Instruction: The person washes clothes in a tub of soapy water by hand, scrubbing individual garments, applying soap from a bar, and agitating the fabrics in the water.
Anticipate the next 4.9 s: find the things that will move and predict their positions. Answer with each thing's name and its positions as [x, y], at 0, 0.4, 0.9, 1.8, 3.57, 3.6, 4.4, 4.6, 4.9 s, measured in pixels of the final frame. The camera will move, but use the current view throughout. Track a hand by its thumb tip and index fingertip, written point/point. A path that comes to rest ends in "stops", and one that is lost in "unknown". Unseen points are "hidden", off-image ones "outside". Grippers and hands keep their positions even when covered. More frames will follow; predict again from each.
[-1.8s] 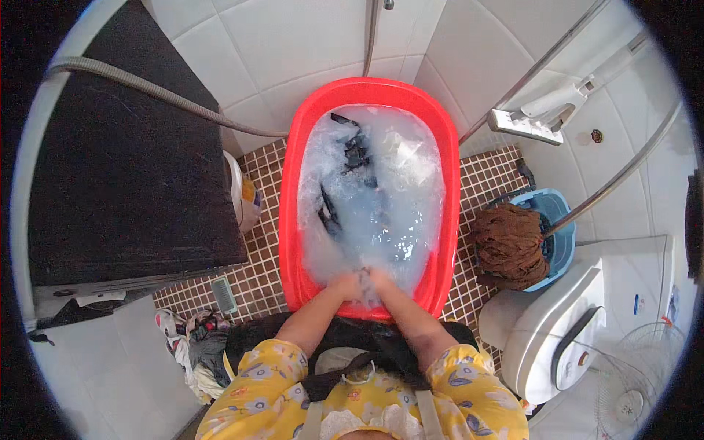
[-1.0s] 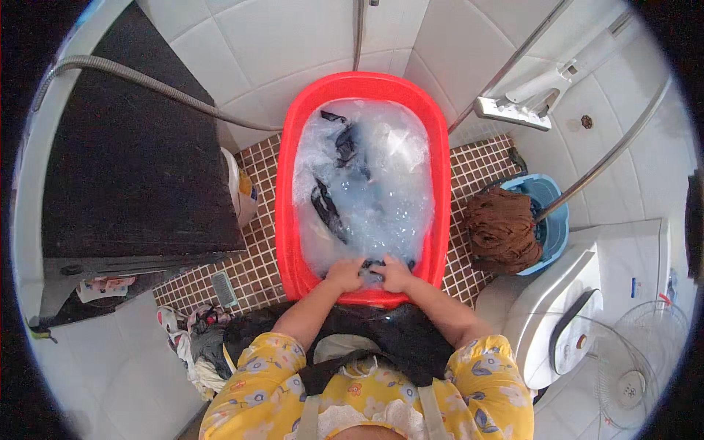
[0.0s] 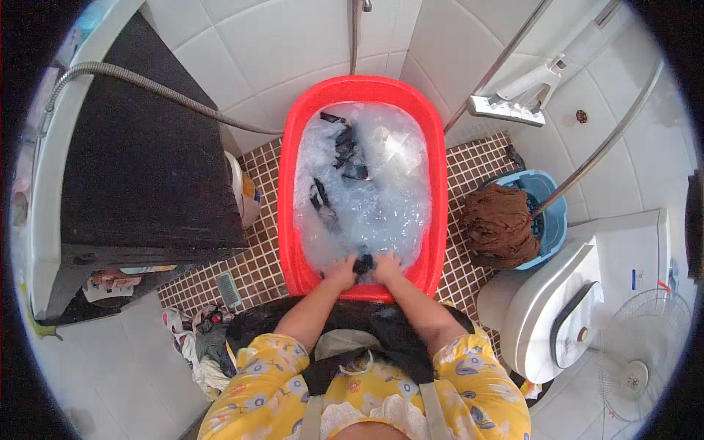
plain black garment: [363, 264] [360, 259] [369, 250] [382, 248] [395, 269] [395, 253] [390, 253] [398, 247] [404, 244]
left hand: [355, 275]/[352, 257] [344, 259]/[340, 257] [367, 252]/[355, 211] [326, 199]/[321, 178] [378, 201]/[399, 200] [381, 194]/[404, 197] [329, 249]/[307, 227] [390, 279]/[352, 225] [393, 251]/[380, 217]
right hand: [373, 273]/[378, 256] [375, 265]/[380, 257] [383, 244]/[379, 228] [443, 233]/[443, 208] [393, 272]/[446, 217] [388, 284]/[438, 232] [420, 221]/[397, 216] [412, 230]/[389, 223] [423, 243]/[400, 229]

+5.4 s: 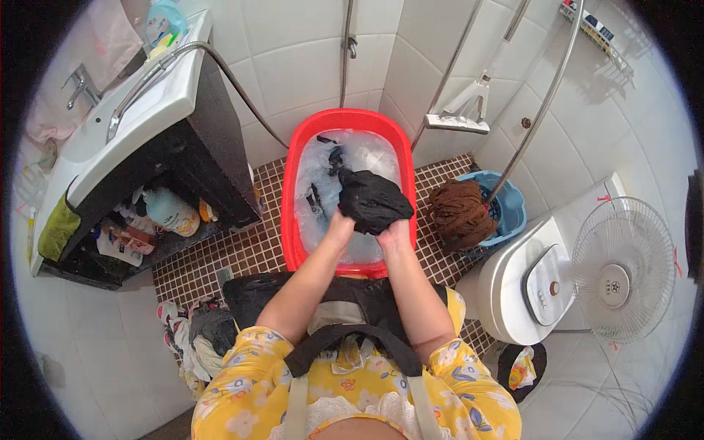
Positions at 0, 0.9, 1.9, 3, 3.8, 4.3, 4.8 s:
plain black garment: [373, 201] [372, 209] [366, 203] [385, 220] [400, 200] [378, 220] [368, 212]
left hand: [361, 207]/[352, 192] [352, 205]/[369, 207] [367, 220]/[372, 198] [374, 224]/[362, 191] [388, 211]/[383, 175] [361, 220]/[386, 206] [362, 234]/[364, 202]
right hand: [396, 192]/[383, 183] [392, 199]/[381, 191] [380, 191]/[375, 179] [406, 207]/[398, 201] [426, 193]/[424, 180] [395, 206]/[390, 198] [388, 196]/[383, 190]

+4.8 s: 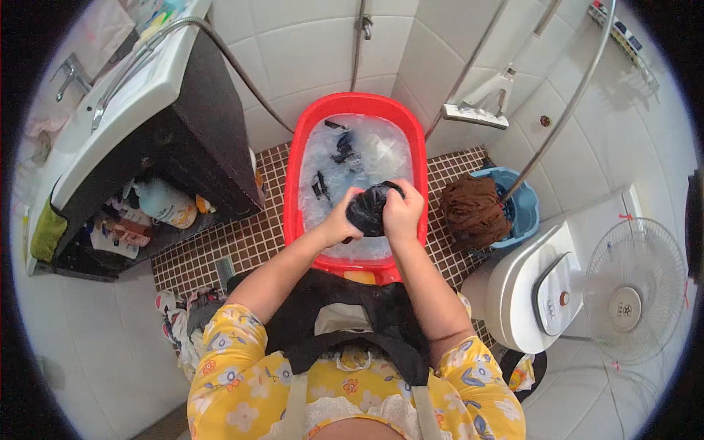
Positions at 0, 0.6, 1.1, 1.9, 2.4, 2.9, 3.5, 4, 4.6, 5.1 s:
plain black garment: [370, 209] [367, 212] [379, 224] [306, 229] [220, 350] [231, 368] [218, 386] [216, 391] [216, 391] hidden
black T-shirt with pink and gold print: [343, 152] [343, 152] [343, 152] [343, 152] [343, 152] [343, 152] [343, 152] [343, 152] [343, 152] [376, 235]
left hand: [363, 233]/[366, 197] [351, 241]/[358, 204] [376, 244]/[367, 206] [296, 252]/[281, 219] [217, 363]/[201, 350] [223, 368]/[239, 377] [234, 382]/[223, 383] [227, 385]/[217, 381] [247, 363]/[241, 357] [232, 328]/[228, 328]
right hand: [392, 192]/[386, 185] [395, 197]/[387, 188] [409, 208]/[397, 205] [395, 219]/[388, 225] [453, 232]/[449, 236] [448, 239]/[446, 242] [448, 236]/[446, 239] [415, 231]/[415, 233] [357, 249]/[363, 229] [385, 244]/[386, 243]

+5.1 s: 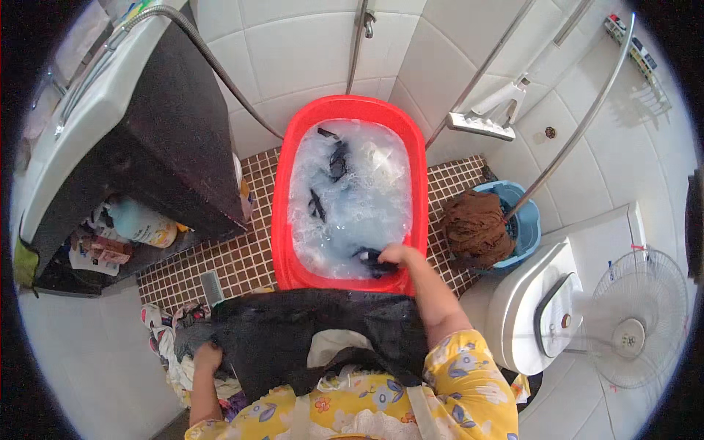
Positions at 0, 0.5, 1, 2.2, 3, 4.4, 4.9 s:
black T-shirt with pink and gold print: [372, 257] [378, 256] [375, 255] [364, 243] [365, 231] [342, 224] [342, 218]
left hand: [219, 351]/[215, 350] [263, 284]/[256, 266] [345, 235]/[343, 225] [329, 201]/[319, 202] [309, 183]/[309, 178] [317, 265]/[323, 259] [315, 270]/[313, 263]
right hand: [380, 264]/[381, 261] [414, 219]/[410, 217] [417, 217]/[417, 215] [423, 209]/[431, 205] [425, 187]/[435, 185] [375, 263]/[371, 247] [378, 279]/[376, 267]

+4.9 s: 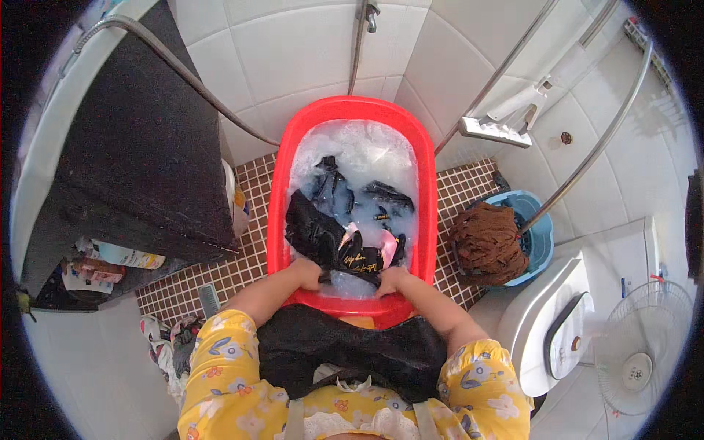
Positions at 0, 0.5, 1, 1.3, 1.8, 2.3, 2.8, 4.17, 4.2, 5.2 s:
black T-shirt with pink and gold print: [348, 236] [374, 207] [404, 142] [374, 236] [347, 231] [349, 233] [353, 230] [355, 247] [355, 246] [346, 242]
yellow soap bar: [356, 321] [356, 321] [356, 321] [356, 321] [356, 321] [350, 327] [350, 324] hidden hidden [399, 236]
left hand: [318, 284]/[316, 276] [351, 138]/[344, 128] outside [332, 198]/[329, 192] [351, 264]/[351, 254] [353, 274]/[348, 267] [357, 277]/[354, 270] [357, 322]/[363, 316] [359, 324]/[363, 318] [301, 269]/[294, 262]
right hand: [386, 294]/[383, 281] [455, 189]/[447, 178] [547, 64]/[538, 49] [419, 205]/[419, 203] [356, 281]/[359, 269] [363, 333]/[348, 322] [349, 336]/[340, 327] [344, 297]/[339, 287] [339, 304]/[332, 292] [397, 220]/[389, 220]

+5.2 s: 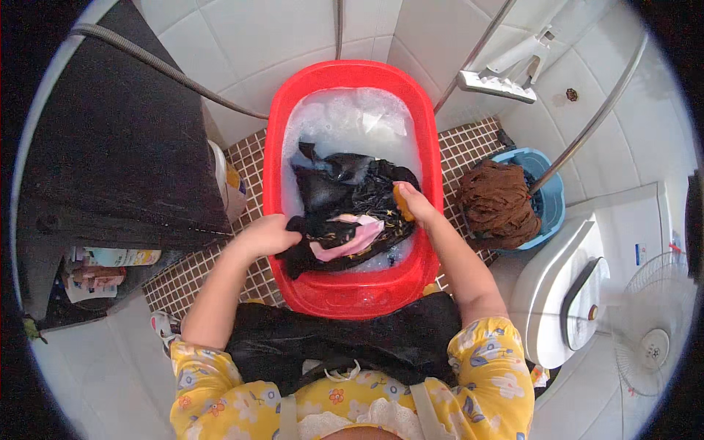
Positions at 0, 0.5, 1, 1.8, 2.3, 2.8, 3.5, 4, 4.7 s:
black T-shirt with pink and gold print: [347, 212] [346, 201] [345, 196] [339, 219] [331, 221] [333, 217] [330, 214] [339, 208] [334, 215]
yellow soap bar: [403, 201] [400, 196] [404, 192] [375, 209] [359, 218] [342, 228] [314, 244] [332, 264] [359, 293]
left hand: [298, 245]/[292, 238] [337, 262]/[331, 227] [359, 246]/[358, 228] [305, 251]/[318, 257] [293, 255]/[310, 256] [291, 256]/[306, 259] [283, 255]/[298, 256] [291, 252]/[302, 254] [298, 248]/[304, 246]
right hand: [399, 185]/[392, 186] [398, 177]/[391, 179] [403, 171]/[396, 173] [309, 255]/[306, 241] [357, 222]/[362, 208] [306, 251]/[302, 233] [316, 250]/[311, 231] [318, 239]/[318, 219] [358, 301]/[348, 281]

